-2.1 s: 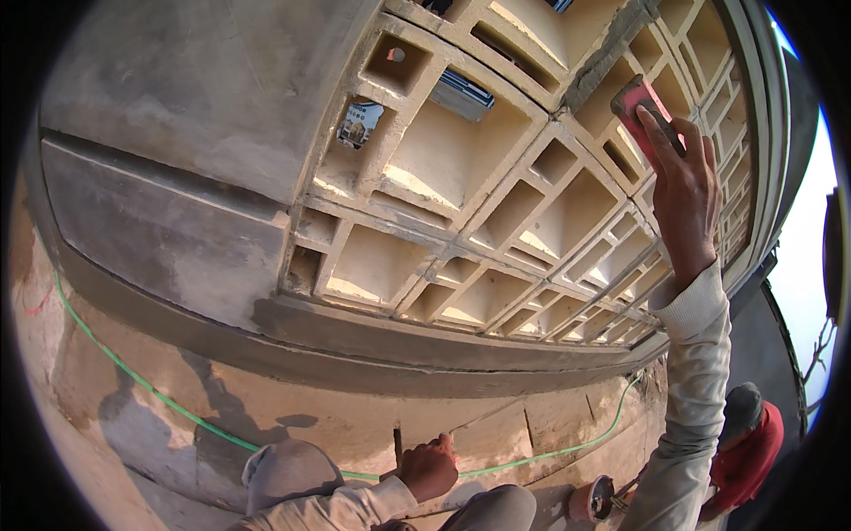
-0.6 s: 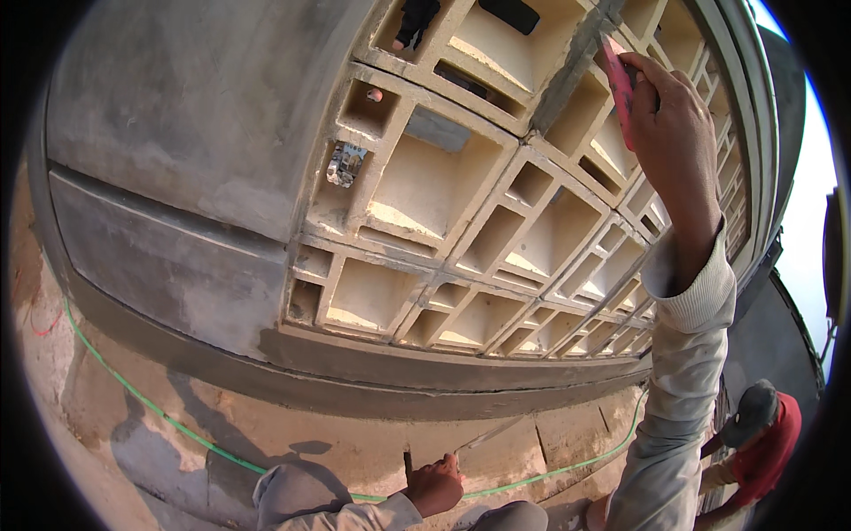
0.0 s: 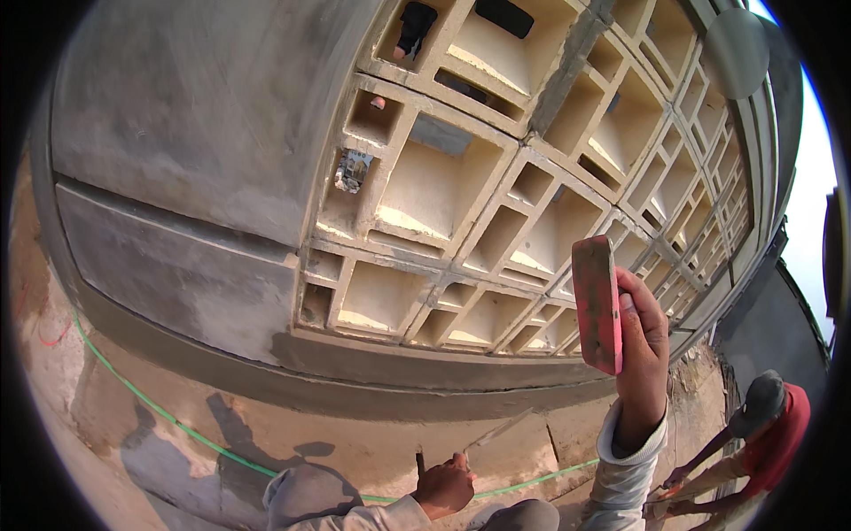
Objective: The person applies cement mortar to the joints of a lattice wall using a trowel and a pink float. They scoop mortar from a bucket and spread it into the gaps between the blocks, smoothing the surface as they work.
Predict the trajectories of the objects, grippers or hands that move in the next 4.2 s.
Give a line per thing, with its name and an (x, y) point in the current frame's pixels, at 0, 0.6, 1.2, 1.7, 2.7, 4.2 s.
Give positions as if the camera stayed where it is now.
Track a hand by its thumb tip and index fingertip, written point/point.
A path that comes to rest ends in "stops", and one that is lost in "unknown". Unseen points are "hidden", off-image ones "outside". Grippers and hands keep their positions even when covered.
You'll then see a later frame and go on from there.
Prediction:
pink plastering float: (597, 304) (503, 429) (529, 441) (552, 446) (583, 455) (598, 404)
metal trowel with wooden handle: (481, 441) (425, 459) (485, 436) (524, 428) (526, 457) (525, 465)
left hand: (473, 476)/(460, 467) (432, 484)/(418, 474) (464, 477)/(459, 467) (504, 455)/(505, 440) (493, 479)/(504, 468) (489, 473)/(500, 461)
right hand: (626, 296)/(609, 269) (520, 432)/(504, 410) (538, 441)/(530, 425) (557, 452)/(554, 434) (591, 456)/(583, 447) (609, 405)/(604, 403)

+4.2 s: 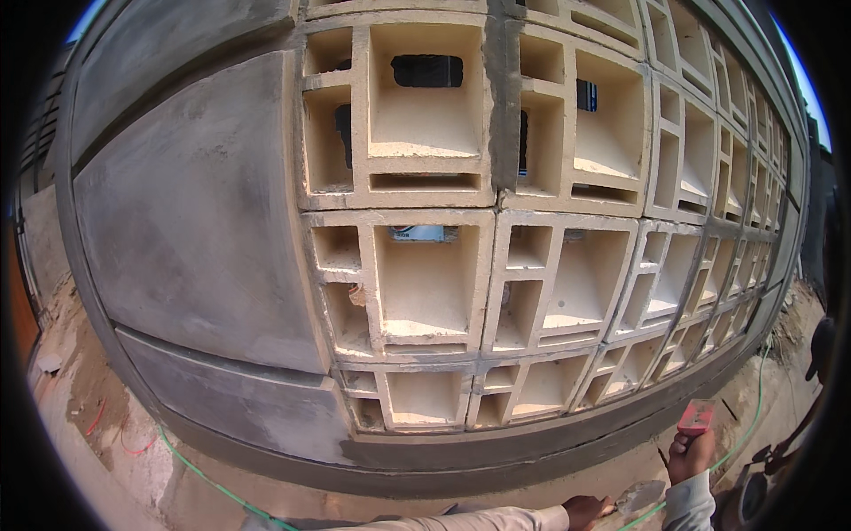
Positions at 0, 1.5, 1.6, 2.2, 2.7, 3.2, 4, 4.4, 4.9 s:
pink plastering float: (694, 421) hidden hidden hidden hidden (780, 449) (736, 456) (767, 446) (742, 437)
metal trowel with wooden handle: (630, 502) hidden hidden hidden hidden (734, 494) (708, 455) (701, 453) (683, 442)
left hand: (593, 519)/(604, 504) (746, 495)/(746, 489) (748, 497)/(746, 493) unknown

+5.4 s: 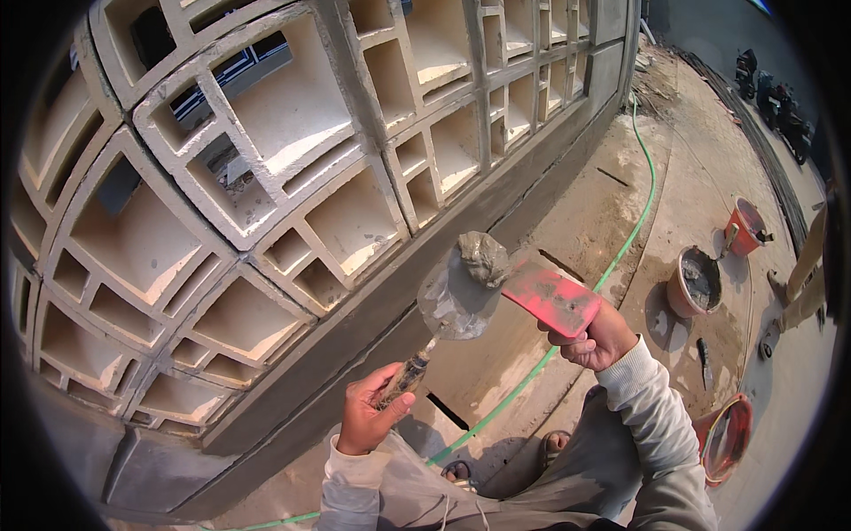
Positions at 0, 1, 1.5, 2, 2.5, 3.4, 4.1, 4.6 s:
pink plastering float: (551, 296) (545, 291) (539, 290) (532, 304) (533, 330) (565, 273) (544, 271) (525, 286)
metal trowel with wooden handle: (440, 329) (451, 330) (451, 341) (417, 343) (409, 371) (451, 354) (480, 312) (460, 320)
left hand: (414, 396)/(408, 367) (437, 389)/(422, 366) (410, 394)/(414, 373) (371, 387)/(396, 371) (349, 381)/(380, 367) (395, 399)/(400, 374) (470, 389)/(463, 365) (453, 389)/(449, 366)
right hand: (558, 295)/(553, 302) (549, 291)/(549, 293) (544, 296)/(543, 298) (537, 305)/(541, 314) (542, 321)/(543, 336) (581, 268)/(559, 242) (549, 288)/(548, 261) (556, 292)/(532, 271)

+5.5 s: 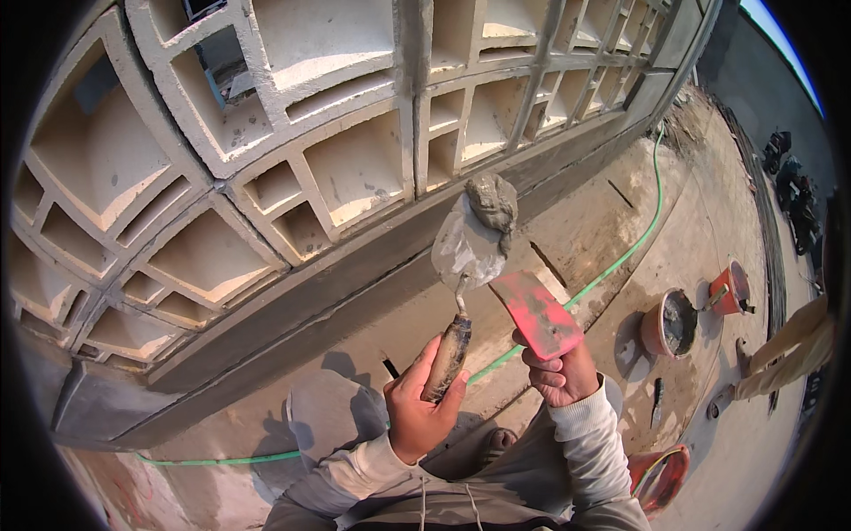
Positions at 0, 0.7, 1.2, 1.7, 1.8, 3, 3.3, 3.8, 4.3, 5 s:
pink plastering float: (536, 315) (532, 291) (533, 292) (547, 300) (558, 296) hidden hidden hidden hidden hidden
metal trowel with wooden handle: (463, 281) (453, 292) (463, 294) (478, 293) (478, 291) (484, 337) (451, 337) (452, 340) (451, 337) (456, 345)
left hand: (462, 374)/(443, 337) (460, 377)/(436, 343) (463, 386)/(441, 349) (474, 377)/(457, 341) (471, 370)/(457, 335) (470, 394)/(475, 366) (444, 403)/(453, 371) (447, 402)/(451, 376) (448, 396)/(451, 375) (458, 402)/(454, 388)
right hand: (545, 325)/(535, 322) (546, 291)/(527, 292) (549, 297)/(531, 264) (556, 302)/(543, 268) (566, 299)/(552, 261) unknown

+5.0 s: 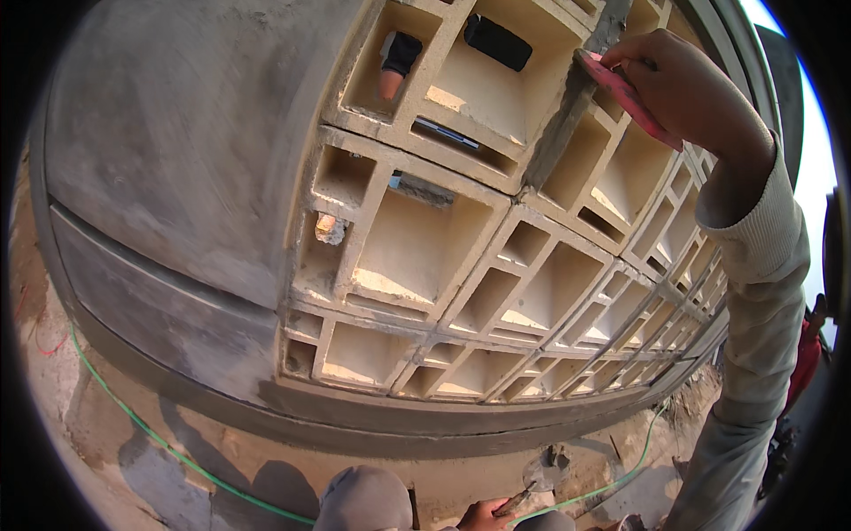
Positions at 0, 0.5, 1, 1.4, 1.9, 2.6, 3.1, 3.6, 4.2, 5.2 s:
pink plastering float: (628, 98) (600, 111) (631, 131) (591, 143) (634, 125) (572, 185) (591, 196) (644, 88) (552, 96) (555, 116)
right hand: (623, 67)/(606, 62) (626, 92)/(610, 69) (651, 118)/(638, 96) (614, 126)/(597, 108) (626, 94)/(620, 88) (594, 218)/(581, 178) (617, 218)/(597, 187) (591, 113)/(584, 110) (644, 198)/(644, 186) (570, 113)/(601, 103)

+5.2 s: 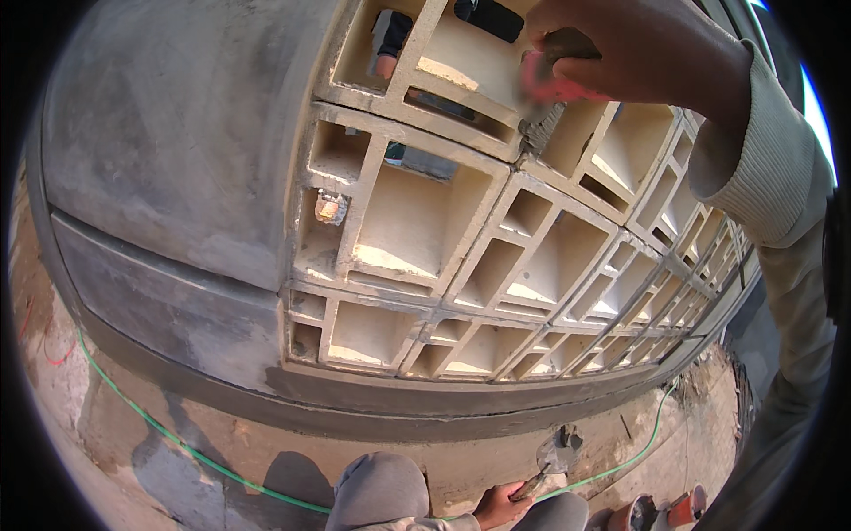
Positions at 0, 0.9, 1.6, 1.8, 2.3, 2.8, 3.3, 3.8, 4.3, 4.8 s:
pink plastering float: (548, 80) (604, 105) (602, 89) (575, 127) (542, 210) (565, 174) (584, 181) (544, 171) (584, 145) (520, 234)
right hand: (562, 76)/(594, 66) (637, 80)/(630, 63) (621, 56)/(608, 52) (600, 95)/(593, 100) (571, 190)/(565, 184) (581, 201)/(579, 168) (598, 206)/(591, 179) (560, 205)/(550, 171) (600, 149)/(597, 124) (542, 242)/(543, 222)

